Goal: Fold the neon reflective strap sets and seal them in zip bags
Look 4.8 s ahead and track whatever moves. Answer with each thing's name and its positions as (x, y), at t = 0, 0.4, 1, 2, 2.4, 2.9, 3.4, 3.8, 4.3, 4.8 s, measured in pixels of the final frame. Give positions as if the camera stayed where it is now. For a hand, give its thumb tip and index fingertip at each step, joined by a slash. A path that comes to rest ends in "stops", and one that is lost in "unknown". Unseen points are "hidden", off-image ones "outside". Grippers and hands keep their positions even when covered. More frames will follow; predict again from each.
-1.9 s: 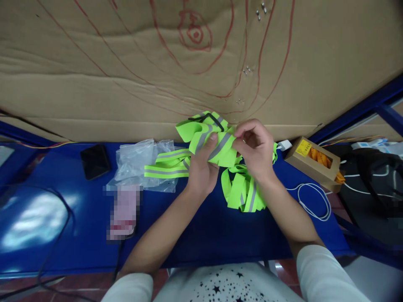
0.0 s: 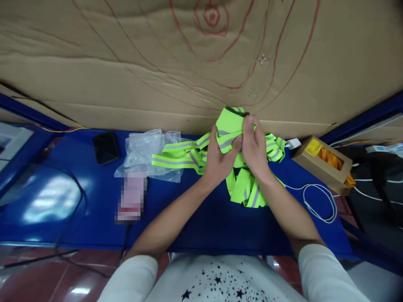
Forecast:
neon reflective strap set with black buckle: (230, 129) (239, 132) (265, 176) (264, 185) (263, 182) (240, 221) (243, 235) (242, 234) (243, 235) (245, 234)
clear zip bag: (144, 148) (144, 148) (149, 140) (213, 193) (213, 193) (209, 194) (203, 196) (202, 195) (204, 191) (204, 197)
left hand: (245, 136)/(233, 126) (228, 148)/(220, 125) (162, 145)/(137, 118) (260, 204)/(250, 182) (259, 194)/(248, 179) (199, 194)/(188, 178) (180, 187)/(171, 179) (184, 219)/(185, 210) (185, 216)/(191, 204) (192, 226)/(191, 187)
right hand: (249, 117)/(238, 128) (255, 120)/(255, 133) (276, 160)/(265, 161) (277, 175)/(269, 173) (264, 186)/(272, 178) (233, 226)/(226, 192) (226, 242)/(218, 208) (226, 239)/(222, 202) (227, 239)/(222, 203) (233, 244)/(219, 208)

